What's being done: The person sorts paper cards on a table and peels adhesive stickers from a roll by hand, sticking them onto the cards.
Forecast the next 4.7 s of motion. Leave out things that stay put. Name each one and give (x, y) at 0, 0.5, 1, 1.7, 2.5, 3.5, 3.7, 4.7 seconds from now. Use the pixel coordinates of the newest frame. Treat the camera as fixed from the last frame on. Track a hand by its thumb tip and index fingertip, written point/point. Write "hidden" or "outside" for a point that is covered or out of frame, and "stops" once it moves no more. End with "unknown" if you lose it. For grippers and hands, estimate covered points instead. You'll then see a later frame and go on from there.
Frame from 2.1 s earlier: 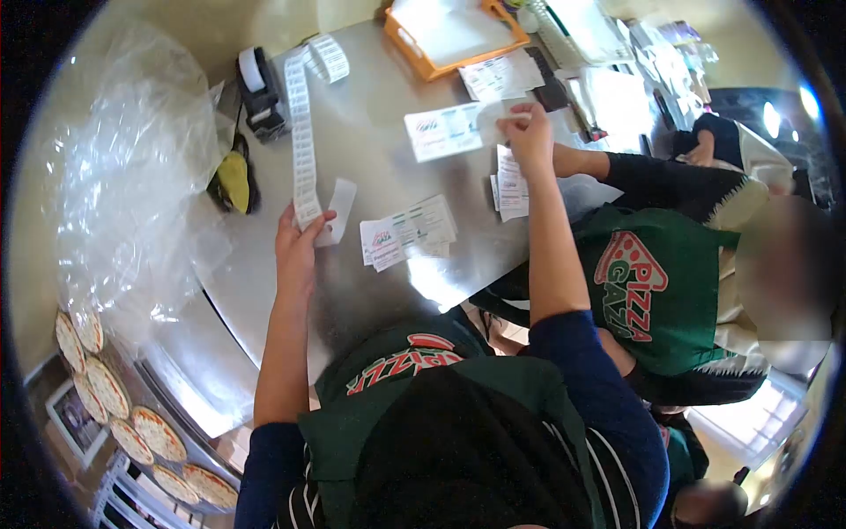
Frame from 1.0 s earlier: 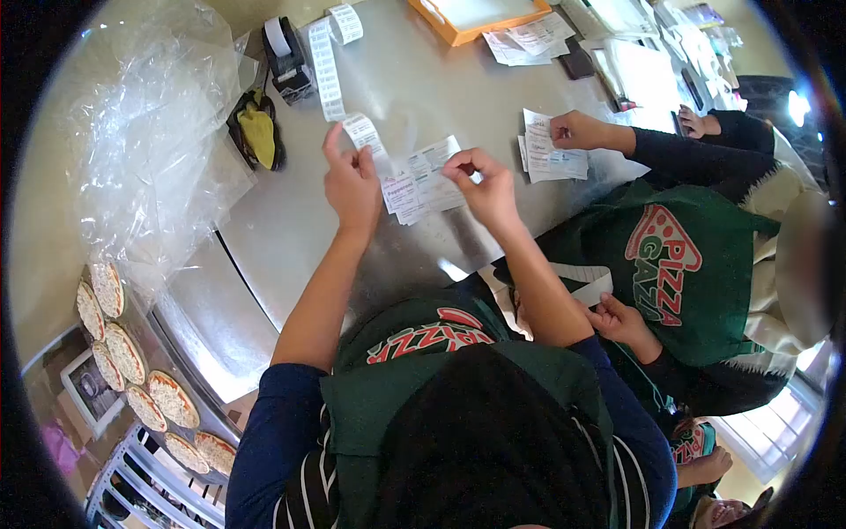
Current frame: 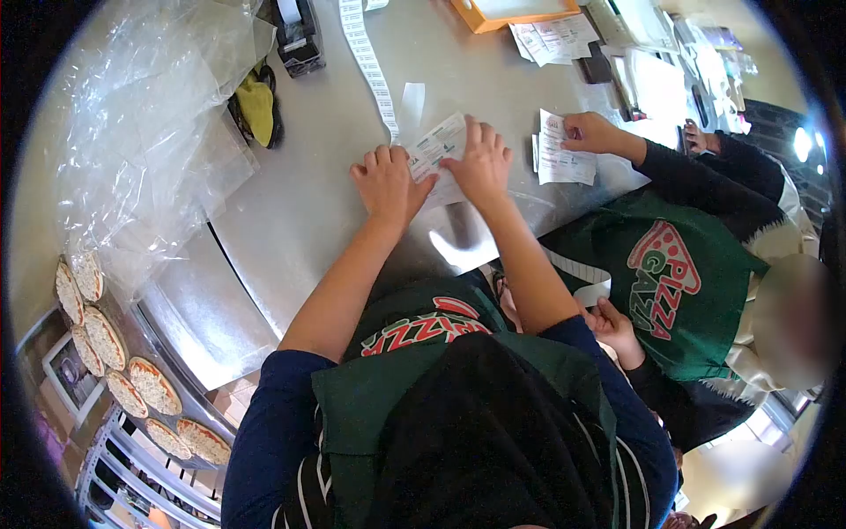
white sticker strip: (369, 63) (350, 61) (338, 57) (373, 55) (393, 68) (375, 65) (359, 59) (374, 83)
printed paper card: (438, 147) (432, 153) (500, 85) (539, 54) (539, 54) (539, 54) hidden hidden
left hand: (429, 177)/(403, 158) (356, 152)/(343, 130) (341, 159)/(339, 150) (396, 140)/(400, 141) (405, 154)/(401, 143) (397, 149)/(398, 139) (404, 163)/(403, 151) (428, 182)/(424, 180)
right hand: (452, 161)/(469, 117) (473, 138)/(480, 125) (562, 87)/(568, 86) (428, 163)/(428, 150) (429, 173)/(430, 167) (425, 174)/(425, 167) (422, 180)/(421, 171) (428, 204)/(427, 194)

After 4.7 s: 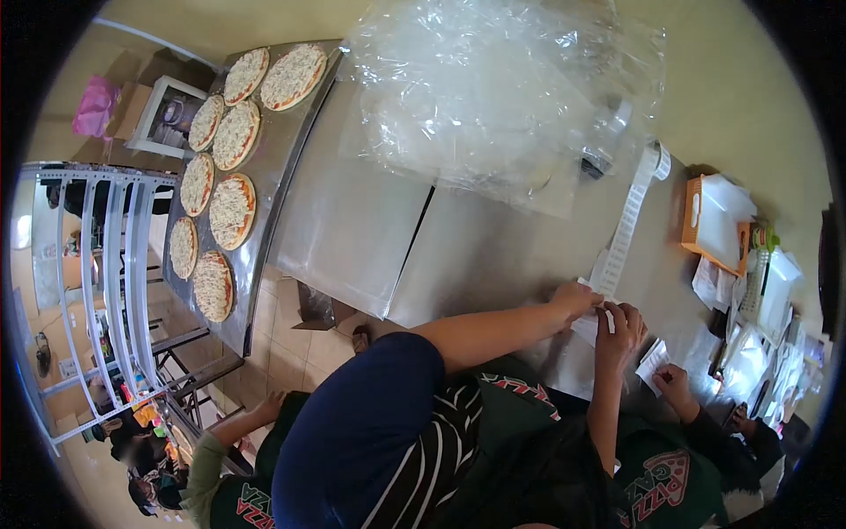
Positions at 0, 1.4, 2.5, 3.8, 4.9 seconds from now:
white sticker strip: (629, 218) (624, 223) (634, 208) (638, 214) (563, 164)
stack of printed cards: (588, 327) (588, 327) (588, 327) (614, 305) (678, 349)
printed paper card: (626, 308) (626, 308) (699, 292) (625, 191) (625, 191)
left hand: (600, 300)/(593, 298) (590, 316)/(592, 293) (579, 261)/(576, 242) (609, 269)/(603, 268) (533, 211)/(531, 211)
right hand: (605, 312)/(612, 306) (598, 325)/(619, 310) (727, 315)/(728, 303) (626, 309)/(639, 300) (672, 323)/(684, 316)

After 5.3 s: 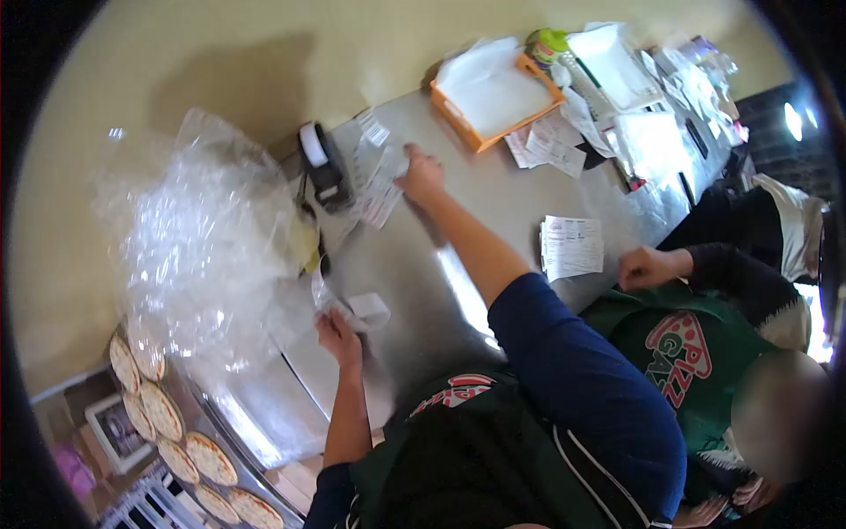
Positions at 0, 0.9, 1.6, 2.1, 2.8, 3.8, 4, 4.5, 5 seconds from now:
white sticker strip: (333, 245) (356, 213) (354, 218) (355, 218) (357, 220) (357, 216) (357, 215) (385, 210) (468, 203)
printed paper card: (382, 189) (574, 113) stops
printed paper card: hidden hidden hidden (579, 143) (615, 149) (546, 146) stops
left hand: (335, 310)/(333, 311) (327, 316)/(323, 318) (329, 315)/(325, 314) (328, 318)/(324, 318) (330, 317)/(326, 316) (329, 316)/(324, 314) (329, 317)/(325, 315) (399, 280)/(394, 280) (474, 263)/(446, 224)
right hand: (400, 181)/(410, 147) (583, 142)/(584, 134) (553, 151)/(567, 115) (592, 152)/(603, 151) (604, 178)/(617, 172) (572, 140)/(578, 130) (568, 132)/(576, 120) (495, 225)/(511, 200) (496, 364)/(496, 354)

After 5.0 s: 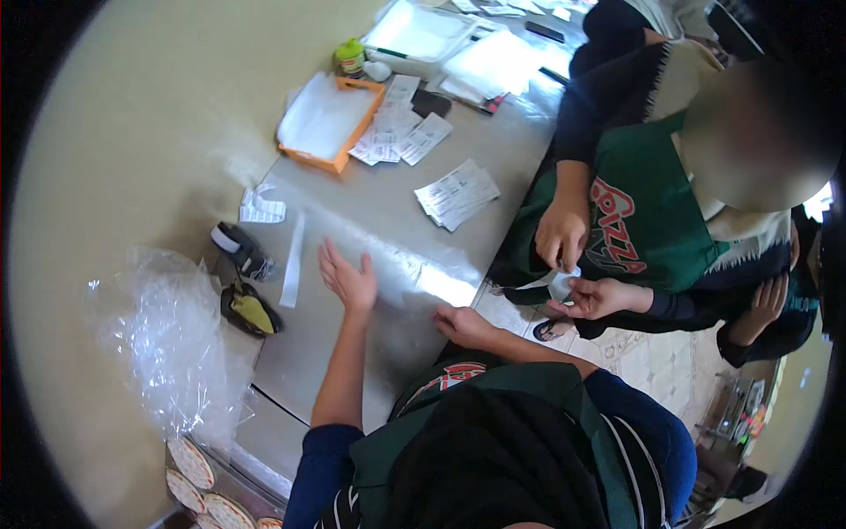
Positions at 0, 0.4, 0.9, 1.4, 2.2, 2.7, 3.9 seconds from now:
left hand: (366, 254)/(325, 239) (408, 297)/(385, 273) (399, 266)/(375, 254) (393, 149)/(384, 159) (468, 252)/(472, 259) (620, 331)/(631, 312) (616, 311)/(634, 276)
right hand: (439, 324)/(435, 316) (492, 344)/(492, 338) (574, 381)/(575, 381) (575, 386)/(578, 383) (568, 374)/(572, 373) (563, 393)/(563, 397) (594, 394)/(592, 399)

